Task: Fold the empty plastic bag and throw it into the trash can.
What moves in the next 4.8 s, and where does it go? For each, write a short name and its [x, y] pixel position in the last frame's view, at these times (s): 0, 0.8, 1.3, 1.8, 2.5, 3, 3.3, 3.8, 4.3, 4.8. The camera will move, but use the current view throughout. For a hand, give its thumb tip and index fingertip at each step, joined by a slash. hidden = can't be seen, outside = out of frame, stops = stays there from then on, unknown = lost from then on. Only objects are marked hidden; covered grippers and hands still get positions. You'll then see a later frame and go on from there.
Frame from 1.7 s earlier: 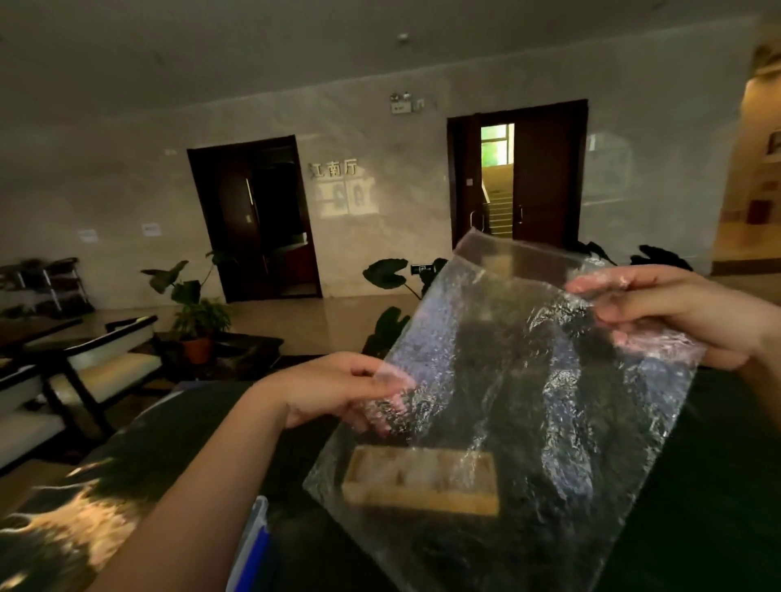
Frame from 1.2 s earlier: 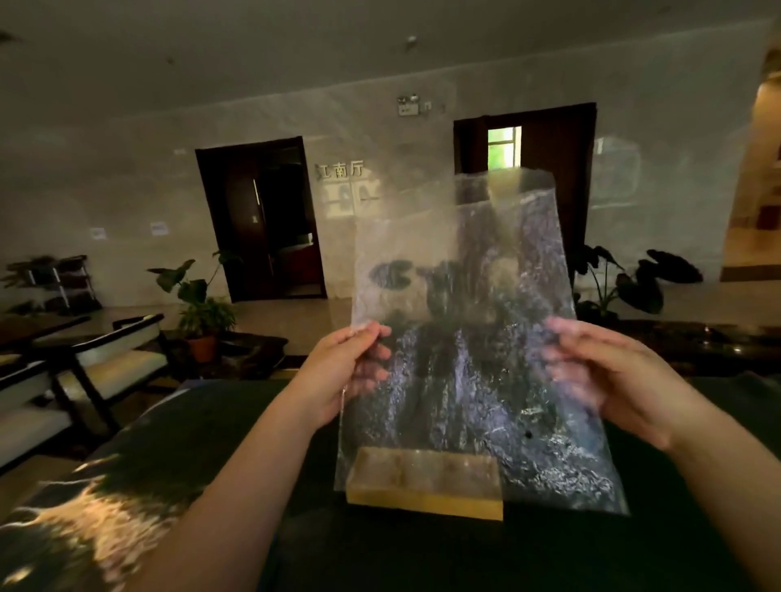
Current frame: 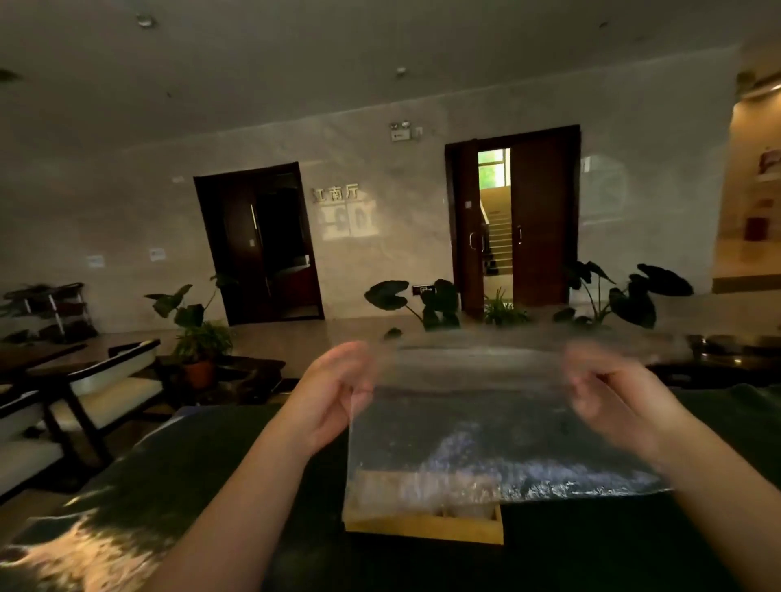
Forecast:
clear plastic bag: [488, 421] [462, 371] [454, 350] [471, 379] [485, 394] [509, 377] [491, 422] [506, 450] [507, 427] [498, 389]
left hand: [371, 358]/[382, 349] [381, 360]/[387, 356] [372, 355]/[377, 361] [367, 357]/[389, 353] [430, 370]/[444, 385] [438, 443]/[440, 459] [424, 369]/[433, 379] [418, 329]/[428, 339] [455, 391]/[462, 398] [437, 389]/[448, 382]
right hand: [563, 362]/[559, 354] [555, 349]/[530, 351] [551, 337]/[537, 349] [576, 338]/[576, 332] [519, 382]/[507, 378] [546, 367]/[531, 363] [524, 398]/[512, 394] [544, 421]/[530, 414] [546, 404]/[528, 397] [549, 391]/[533, 378]

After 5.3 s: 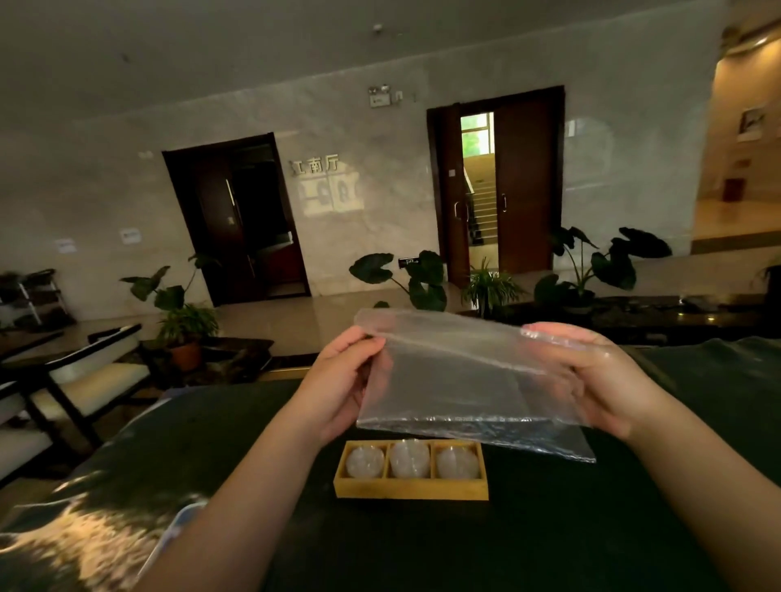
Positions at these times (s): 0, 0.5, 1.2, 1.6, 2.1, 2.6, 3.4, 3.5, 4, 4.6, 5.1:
clear plastic bag: [466, 381] [468, 381] [455, 335] [472, 369] [450, 367] [454, 361] [461, 370] [466, 373] [460, 394] [438, 383] [434, 390]
left hand: [382, 339]/[395, 326] [390, 346]/[396, 340] [404, 360]/[403, 360] [399, 351]/[406, 347] [403, 357]/[409, 357] [404, 364]/[418, 372] [396, 359]/[414, 335] [398, 362]/[418, 340] [409, 373]/[412, 375] [413, 392]/[417, 383] [406, 405]/[409, 390]
right hand: [536, 347]/[517, 336] [558, 329]/[521, 327] [516, 348]/[496, 337] [536, 350]/[515, 338] [477, 379]/[453, 365] [481, 381]/[461, 367] [487, 373]/[467, 355] [488, 372]/[464, 351] [497, 358]/[484, 372] [457, 404]/[443, 360] [449, 403]/[439, 380]

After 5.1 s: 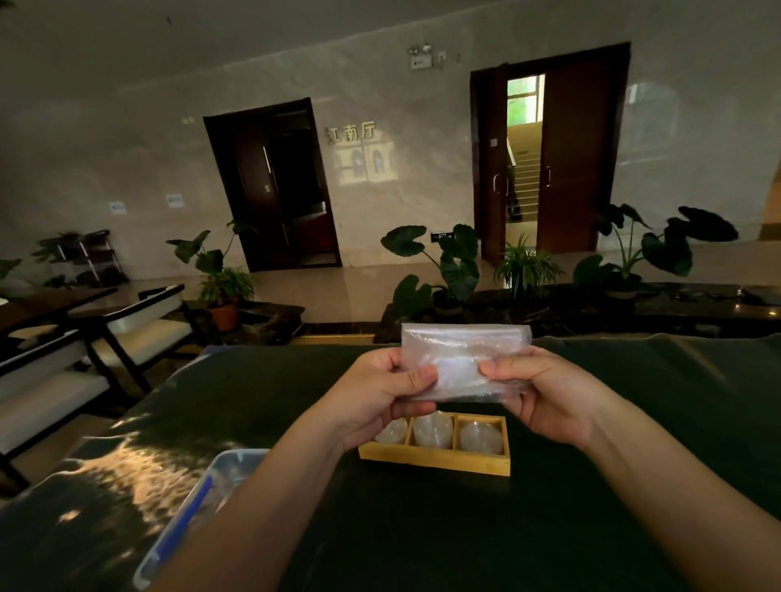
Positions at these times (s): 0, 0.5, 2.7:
clear plastic bag: [465, 361] [428, 464] outside
left hand: [436, 373]/[439, 360] [389, 471]/[398, 454] outside
right hand: [481, 376]/[471, 352] [437, 467]/[429, 437] outside

